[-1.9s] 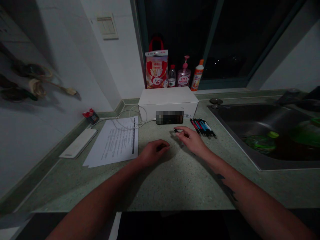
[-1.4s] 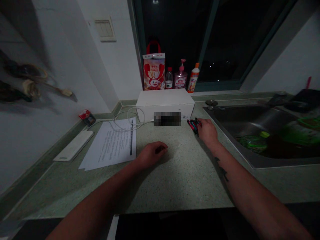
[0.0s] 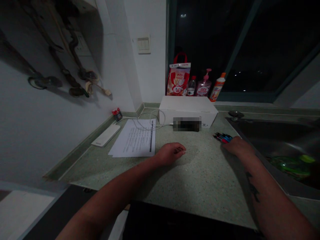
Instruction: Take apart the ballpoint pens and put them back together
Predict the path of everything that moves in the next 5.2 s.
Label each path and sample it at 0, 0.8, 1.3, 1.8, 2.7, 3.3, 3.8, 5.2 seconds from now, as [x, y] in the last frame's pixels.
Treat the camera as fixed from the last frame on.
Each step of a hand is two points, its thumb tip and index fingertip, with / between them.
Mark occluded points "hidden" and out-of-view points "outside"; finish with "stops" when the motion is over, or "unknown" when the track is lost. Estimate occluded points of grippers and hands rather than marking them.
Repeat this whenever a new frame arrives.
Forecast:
bunch of ballpoint pens: [223, 139] [173, 145] [171, 143] [173, 141] [174, 139] stops
left hand: [184, 153]/[185, 152] [185, 144]/[186, 141] [178, 139]/[180, 138] [181, 142]/[178, 140] [181, 143]/[178, 142] stops
right hand: [224, 145]/[230, 144] [176, 153]/[176, 140] [173, 154]/[173, 139] [181, 147]/[181, 138] [190, 139]/[189, 135] [189, 139]/[190, 131] [193, 140]/[192, 137] [193, 140]/[193, 135]

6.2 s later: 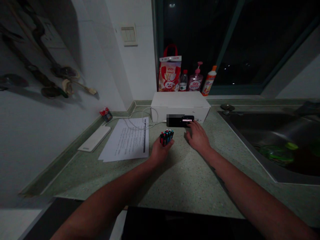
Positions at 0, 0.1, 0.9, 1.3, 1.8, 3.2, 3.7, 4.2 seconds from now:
right hand: [188, 132]/[187, 125] [188, 132]/[187, 125] [188, 133]/[186, 128] [189, 133]/[186, 128] [189, 134]/[186, 130] [189, 134]/[185, 129] [188, 134]/[183, 132] [183, 138]/[178, 136]

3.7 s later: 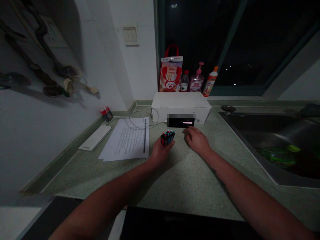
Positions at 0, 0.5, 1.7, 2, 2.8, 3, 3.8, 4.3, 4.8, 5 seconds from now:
bunch of ballpoint pens: [167, 138] [168, 138] [138, 139] [139, 140] [140, 146] [136, 145] stops
red ballpoint pen barrel: hidden hidden hidden hidden hidden hidden [164, 147] [179, 141] stops
left hand: [174, 141]/[172, 141] [175, 141]/[174, 142] [140, 143]/[135, 139] [143, 144]/[138, 137] [142, 150]/[143, 142] [139, 151]/[139, 150] [159, 149]/[157, 148] [174, 143]/[176, 141] stops
right hand: [188, 135]/[183, 132] [183, 138]/[179, 136] [185, 141]/[180, 139] [185, 141]/[181, 139] [185, 141]/[180, 139] [185, 141]/[181, 139] [171, 148]/[167, 143] [180, 142]/[178, 142] stops

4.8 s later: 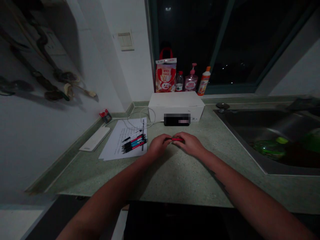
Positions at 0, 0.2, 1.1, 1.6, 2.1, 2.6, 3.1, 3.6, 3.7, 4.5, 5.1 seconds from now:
red ballpoint pen barrel: [177, 139] [175, 139] [176, 139] [176, 139] [177, 139] [176, 139] [177, 137] [187, 128] [185, 129] [175, 139] [175, 138]
pen refill with black tip section: hidden hidden hidden hidden hidden hidden [171, 139] [176, 143] [179, 148] [176, 152] [176, 152]
left hand: [170, 140]/[172, 140] [171, 140]/[172, 141] [171, 140]/[172, 141] [171, 141]/[173, 141] [171, 143]/[174, 141] [172, 141]/[174, 141] [170, 140]/[172, 141] [173, 145]/[175, 145] [176, 149]/[177, 150] [172, 140]/[172, 139] [173, 143]/[175, 141]
right hand: [175, 141]/[173, 140] [176, 139]/[174, 141] [175, 141]/[174, 141] [175, 140]/[173, 140] [176, 140]/[176, 141] [176, 140]/[174, 140] [179, 137]/[176, 137] [185, 130]/[185, 127] [183, 131]/[183, 128] [175, 140]/[172, 139] [176, 137]/[176, 133]

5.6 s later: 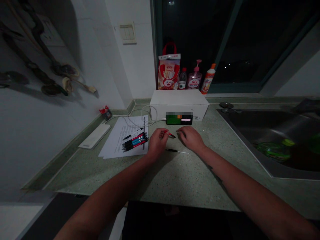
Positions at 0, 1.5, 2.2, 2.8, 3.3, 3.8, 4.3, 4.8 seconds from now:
red ballpoint pen barrel: [169, 135] [181, 138] [183, 141] [183, 139] [183, 137] [179, 137] [179, 137] [181, 140]
left hand: [167, 132]/[168, 132] [172, 143]/[173, 137] [173, 149]/[175, 150] [176, 152]/[176, 152] [173, 141]/[173, 136] [175, 140]/[175, 139] [172, 137]/[173, 136] [173, 143]/[175, 143]
right hand: [180, 132]/[178, 132] [185, 139]/[184, 139] [186, 142]/[183, 141] [186, 140]/[185, 140] [185, 139]/[184, 139] [184, 136]/[182, 134] [184, 137]/[182, 136] [185, 139]/[184, 140]

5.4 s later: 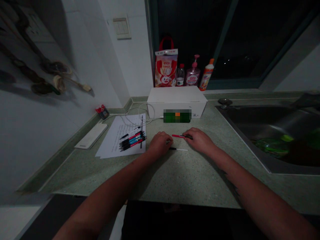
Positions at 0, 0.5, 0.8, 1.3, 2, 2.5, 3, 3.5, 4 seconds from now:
red ballpoint pen barrel: [180, 136] [182, 133] [184, 129] [185, 126] [183, 135] [180, 135] [176, 135] [174, 132] [175, 132]
left hand: [171, 142]/[172, 142] [171, 141]/[172, 140] [171, 142]/[172, 140] [172, 141]/[173, 143] [172, 142]/[173, 142] [172, 142]/[173, 142] [172, 137]/[170, 131] [169, 134]/[171, 133] [169, 134]/[171, 133]
right hand: [186, 138]/[183, 137] [185, 134]/[183, 134] [186, 132]/[184, 131] [186, 131]/[185, 130] [187, 135]/[186, 136] [186, 136]/[183, 135] [183, 136]/[179, 134] [184, 133]/[182, 133] [185, 132]/[183, 133]

